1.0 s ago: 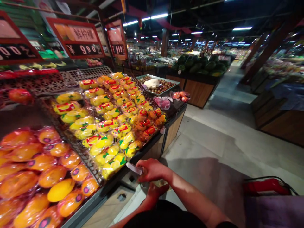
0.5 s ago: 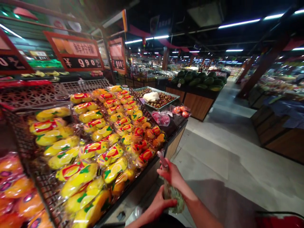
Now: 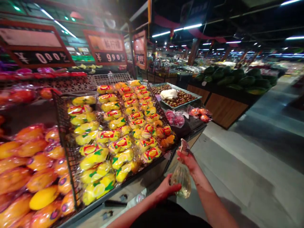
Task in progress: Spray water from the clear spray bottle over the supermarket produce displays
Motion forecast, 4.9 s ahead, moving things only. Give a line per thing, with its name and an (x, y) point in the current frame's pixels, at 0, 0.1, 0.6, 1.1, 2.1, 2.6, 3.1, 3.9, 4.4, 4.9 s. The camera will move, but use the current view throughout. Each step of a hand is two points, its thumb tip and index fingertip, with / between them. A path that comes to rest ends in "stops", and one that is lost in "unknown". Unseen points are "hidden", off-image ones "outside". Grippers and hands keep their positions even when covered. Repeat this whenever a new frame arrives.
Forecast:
clear spray bottle: (181, 172) (178, 170) (137, 178) (143, 172) (148, 162) (125, 165) (156, 155) (144, 155) (122, 159) (151, 145)
left hand: (181, 186)/(177, 176) (180, 184)/(176, 174) (147, 188)/(143, 173) (148, 180)/(144, 170) (153, 173)/(149, 159) unknown

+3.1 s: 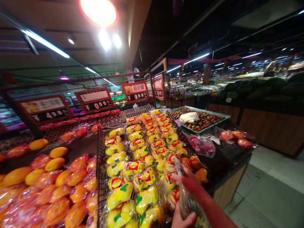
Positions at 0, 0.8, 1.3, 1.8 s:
clear spray bottle: (188, 199) (172, 197) (148, 200) (180, 184)
left hand: (193, 217)/(191, 197) (180, 209)/(173, 195) (155, 204)/(150, 196) (182, 192)/(177, 184)

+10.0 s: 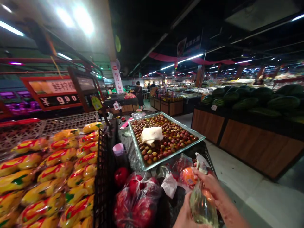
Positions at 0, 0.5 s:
clear spray bottle: (202, 196) (186, 188)
left hand: outside/(202, 190) (201, 202)/(182, 180)
right hand: (190, 166)/(190, 164) (169, 172)/(168, 166)

